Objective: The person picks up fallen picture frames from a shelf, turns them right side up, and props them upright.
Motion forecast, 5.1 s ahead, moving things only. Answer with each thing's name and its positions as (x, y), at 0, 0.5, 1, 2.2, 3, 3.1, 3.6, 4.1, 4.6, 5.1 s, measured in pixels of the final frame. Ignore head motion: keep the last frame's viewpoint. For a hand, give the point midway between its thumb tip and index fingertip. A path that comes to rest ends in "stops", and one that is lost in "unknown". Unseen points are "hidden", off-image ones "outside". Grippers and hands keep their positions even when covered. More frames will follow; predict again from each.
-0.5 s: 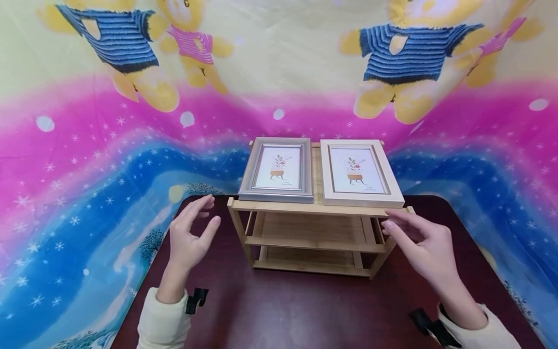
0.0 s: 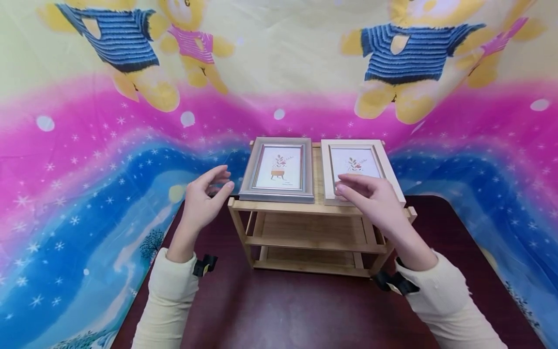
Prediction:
gray picture frame: (279, 169) (279, 169) (279, 169) (277, 161) (277, 152) (278, 149) (278, 144) stops
left hand: (233, 174) (244, 165) (251, 168) (250, 166) (249, 162) (249, 161) (248, 156) stops
right hand: (341, 183) (314, 167) (311, 179) (311, 168) (313, 162) (314, 160) (316, 153) (319, 136) (320, 115) (320, 100)

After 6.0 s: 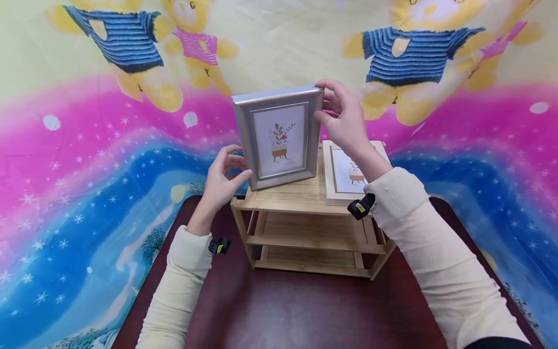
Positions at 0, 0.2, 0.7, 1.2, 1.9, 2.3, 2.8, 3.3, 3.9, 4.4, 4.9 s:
left hand: (250, 159) (250, 159) (252, 163) (254, 155) (267, 161) (275, 162) (275, 164) (267, 160) (256, 157) (262, 162) (266, 163)
right hand: (319, 98) (317, 94) (293, 100) (290, 101) (290, 99) (281, 106) (275, 107) (276, 107) (268, 108) (267, 111) (266, 115)

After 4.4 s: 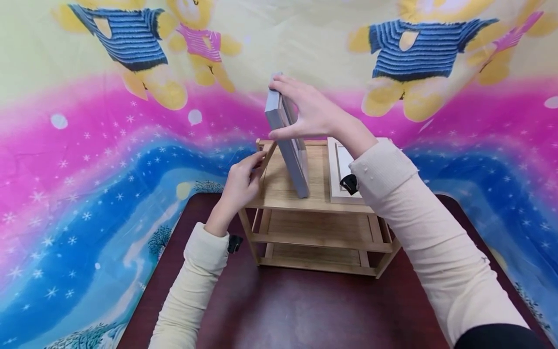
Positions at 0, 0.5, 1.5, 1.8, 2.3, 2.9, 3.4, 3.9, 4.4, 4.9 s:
left hand: (266, 159) (270, 161) (275, 143) (284, 140) (283, 141) (275, 138) (274, 136) (271, 136) (262, 132) (255, 130)
right hand: (271, 108) (270, 112) (277, 95) (278, 94) (280, 93) (291, 97) (304, 91) (309, 94) (311, 93) (318, 95)

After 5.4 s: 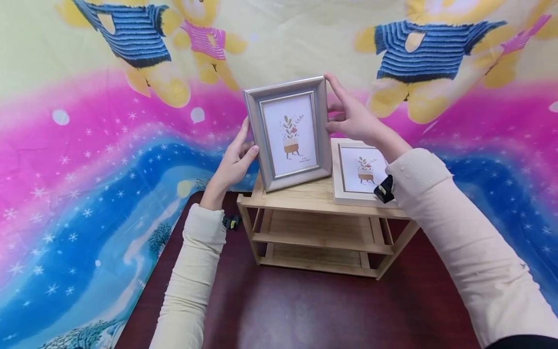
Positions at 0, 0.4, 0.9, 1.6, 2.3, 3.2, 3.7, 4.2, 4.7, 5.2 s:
gray picture frame: (289, 133) (291, 134) (290, 134) (287, 139) (288, 145) stops
left hand: (254, 131) (256, 129) (252, 128) (250, 129) (250, 135) (263, 171) (325, 197) (360, 193) (370, 190) (361, 188)
right hand: (330, 99) (332, 100) (331, 103) (331, 108) (333, 115) (379, 166) (409, 181) (418, 165) (407, 158) (400, 162)

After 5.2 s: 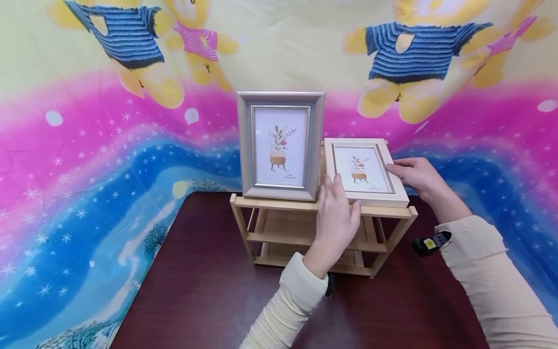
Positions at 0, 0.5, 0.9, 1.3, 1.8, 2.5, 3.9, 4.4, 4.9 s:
cream white picture frame: (362, 170) (365, 166) (368, 161) (369, 157) (375, 150) (385, 147) (390, 143) (388, 142) (386, 139)
right hand: (392, 162) (398, 157) (405, 154) (407, 150) (414, 142) (427, 142) (428, 107) (434, 93) (423, 92)

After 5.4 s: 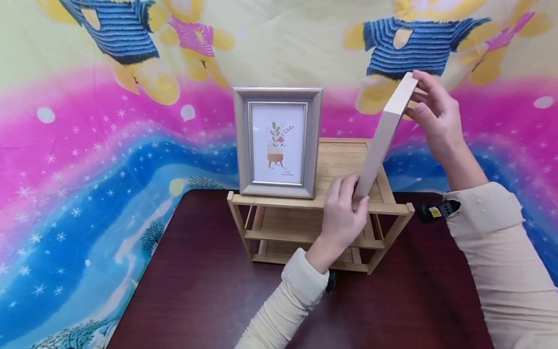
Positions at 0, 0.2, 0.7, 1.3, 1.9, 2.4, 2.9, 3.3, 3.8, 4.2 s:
left hand: (368, 184) (375, 182) (378, 178) (383, 177) (363, 175) (353, 175) (352, 173) (354, 176) (381, 177) (384, 171)
right hand: (417, 85) (418, 84) (410, 88) (391, 110) (390, 110) (370, 117) (374, 117) (387, 89) (379, 92) (378, 102)

